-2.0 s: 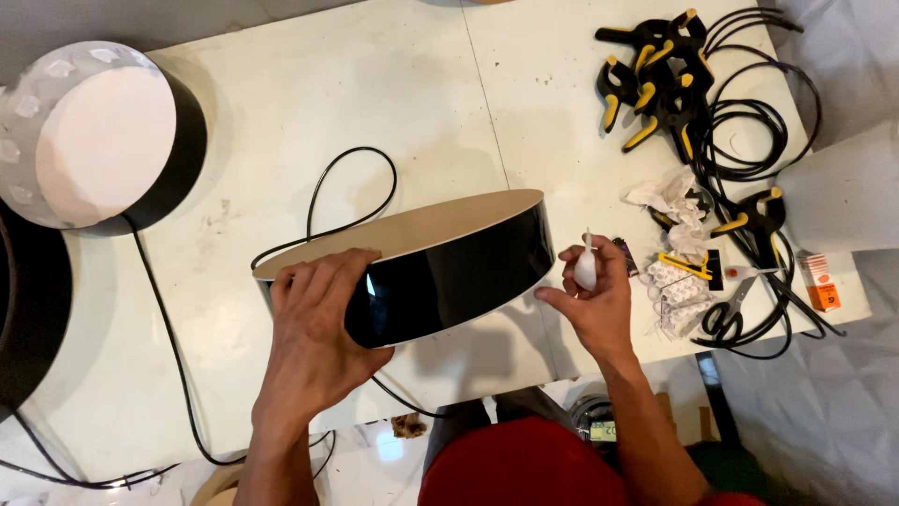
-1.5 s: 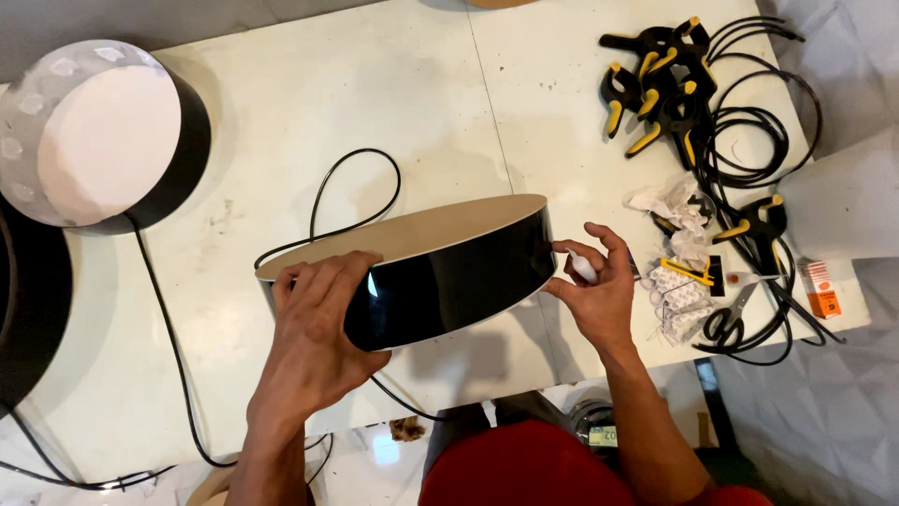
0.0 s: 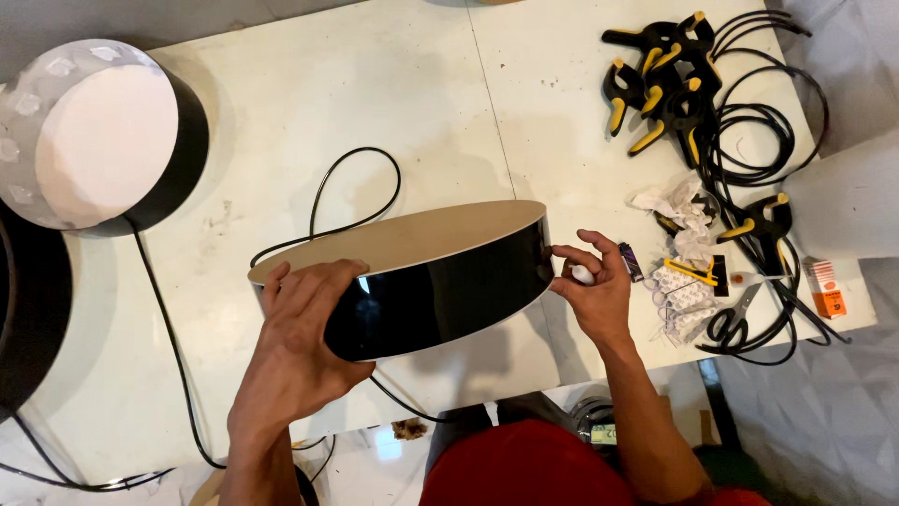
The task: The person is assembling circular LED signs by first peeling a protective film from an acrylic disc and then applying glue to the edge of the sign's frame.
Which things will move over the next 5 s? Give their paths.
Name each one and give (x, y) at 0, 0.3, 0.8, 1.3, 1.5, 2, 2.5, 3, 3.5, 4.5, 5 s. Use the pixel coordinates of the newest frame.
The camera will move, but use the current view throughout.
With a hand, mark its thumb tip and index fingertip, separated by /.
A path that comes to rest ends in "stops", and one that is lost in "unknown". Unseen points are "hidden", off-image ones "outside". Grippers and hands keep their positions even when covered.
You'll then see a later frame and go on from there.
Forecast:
round black sign with tan backing and cord: (403, 278) (404, 279) (407, 279) (413, 282) (418, 280) (450, 271) (468, 229) (448, 261) (454, 270) stops
small white glue bottle: (582, 274) (580, 272) (582, 269) (609, 267) (645, 270) (568, 345) (591, 284) (631, 285) (651, 288) (649, 298) (663, 300)
left hand: (365, 352)/(363, 273) (365, 354)/(366, 275) (368, 354)/(370, 276) (377, 351)/(380, 275) (389, 350)/(394, 269) (483, 320)/(487, 232) (426, 281)/(399, 173) (433, 311)/(429, 220) (441, 326)/(445, 237) stops
right hand: (547, 283)/(579, 236) (551, 277)/(577, 235) (553, 272)/(575, 235) (585, 267)/(596, 247) (629, 269)/(630, 252) (548, 345)/(543, 329) (568, 269)/(579, 261) (632, 294)/(632, 255) (655, 294)/(633, 275) (638, 293)/(624, 284) (663, 292)/(642, 281)

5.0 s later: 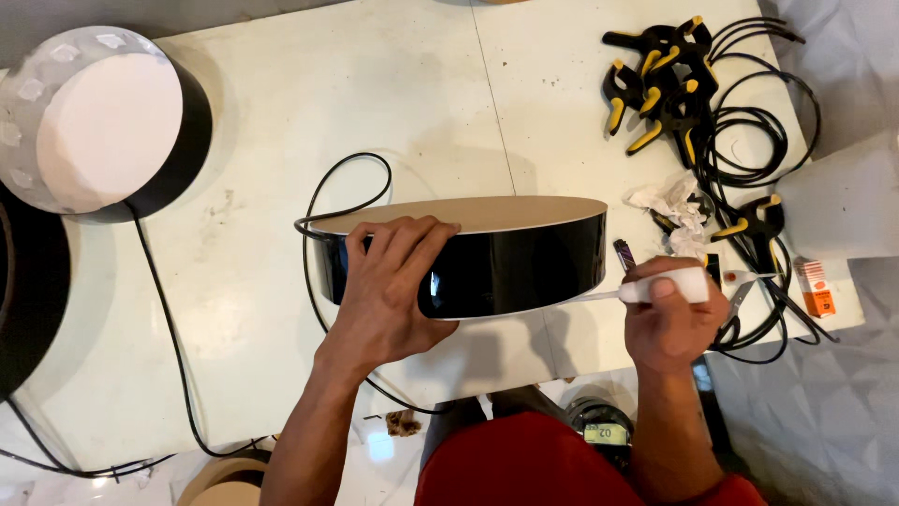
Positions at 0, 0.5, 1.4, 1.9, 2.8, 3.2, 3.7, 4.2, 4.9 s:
small white glue bottle: (663, 288) (617, 299) (620, 292) (633, 278) (662, 289) (651, 275) (678, 269) (673, 263) (671, 272)
left hand: (447, 312)/(455, 228) (454, 311)/(458, 222) (470, 313)/(474, 224) (463, 312)/(469, 226) (426, 325)/(429, 249) stops
right hand: (662, 280)/(642, 270) (559, 310)/(630, 271) (570, 294)/(641, 256) (590, 282)/(650, 247) (673, 287)/(664, 274) (672, 266)/(657, 265) (684, 245)/(681, 266) (681, 233)/(664, 252) (676, 244)/(664, 251)

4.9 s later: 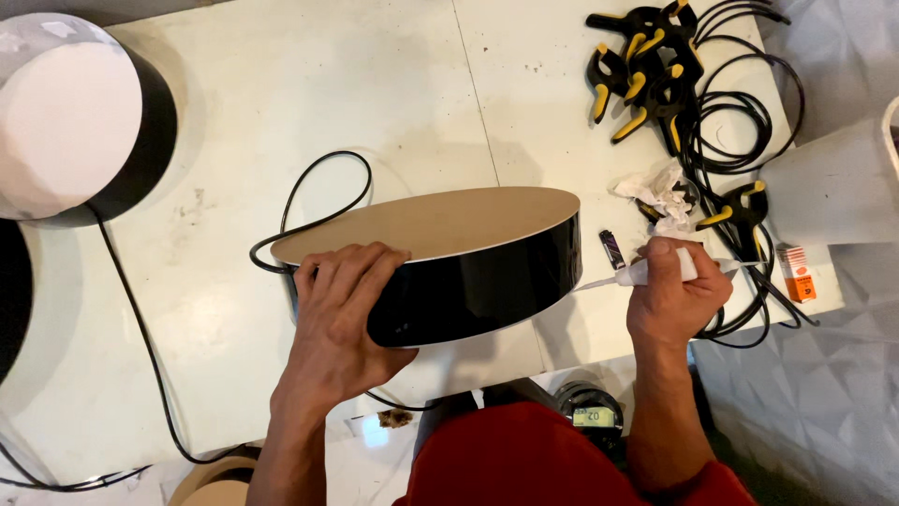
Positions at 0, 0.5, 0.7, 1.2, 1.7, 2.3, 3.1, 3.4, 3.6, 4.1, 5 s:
round black sign with tan backing and cord: (428, 266) (429, 266) (428, 267) (425, 263) (427, 261) (427, 257) (430, 261) (435, 265) (436, 262) (466, 244) (411, 246)
small white glue bottle: (656, 268) (656, 270) (656, 271) (636, 265) (603, 277) (607, 273) (610, 277) (612, 283) (616, 280) (566, 322) (575, 283)
left hand: (407, 338)/(405, 260) (409, 335)/(405, 260) (406, 337)/(403, 262) (402, 334)/(396, 257) (407, 329)/(398, 257) (397, 330)/(396, 251) (400, 335)/(407, 256) (406, 340)/(416, 264) (411, 333)/(415, 254) (481, 303)/(490, 199) (458, 283)/(440, 192)
right hand: (660, 240)/(648, 247) (659, 242)/(647, 247) (662, 246)/(649, 250) (620, 278)/(634, 265) (564, 283)/(579, 255) (568, 273)/(579, 250) (572, 278)/(584, 254) (573, 281)/(585, 258) (573, 280)/(587, 256) (527, 312)/(548, 277) (537, 275)/(551, 245)

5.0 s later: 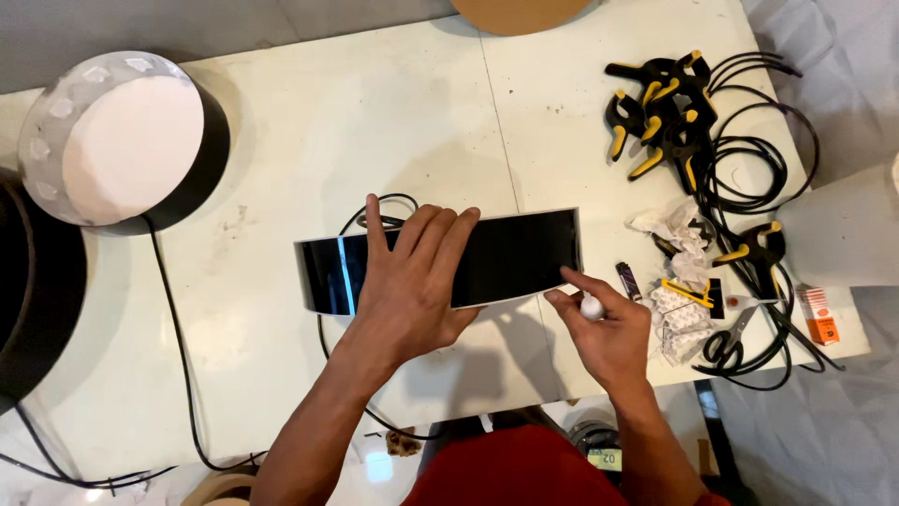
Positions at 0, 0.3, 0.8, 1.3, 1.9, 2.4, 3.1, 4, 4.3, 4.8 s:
round black sign with tan backing and cord: (440, 261) (438, 262) (457, 255) (472, 253) (478, 256) stops
small white glue bottle: (591, 305) (604, 302) (628, 305) (658, 286) (650, 294) (649, 297) (673, 299) (667, 293) stops
left hand: (481, 297)/(471, 211) (472, 308)/(483, 219) (483, 304)/(515, 212) (512, 307)/(546, 234) (523, 308)/(552, 238) stops
right hand: (555, 296)/(569, 268) (553, 318)/(580, 271) (634, 312)/(623, 288) (668, 286)/(652, 269) (653, 292)/(645, 280) (654, 291)/(643, 282) (683, 296)/(670, 287) (677, 285)/(667, 278) stops

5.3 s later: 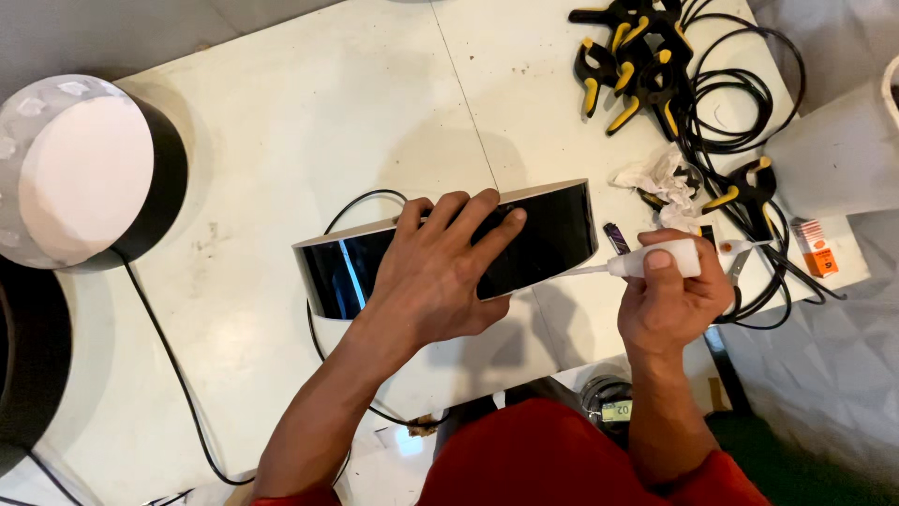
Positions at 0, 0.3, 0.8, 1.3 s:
round black sign with tan backing and cord: (447, 250) (444, 254) (440, 259) (414, 267)
small white glue bottle: (655, 260) (653, 262) (670, 255) (599, 246)
left hand: (501, 302)/(516, 215) (500, 307)/(515, 219) (486, 312)/(503, 225) (466, 318)/(448, 217)
right hand: (657, 256)/(645, 242) (654, 258)/(645, 244) (676, 248)/(660, 240) (611, 236)/(588, 232)

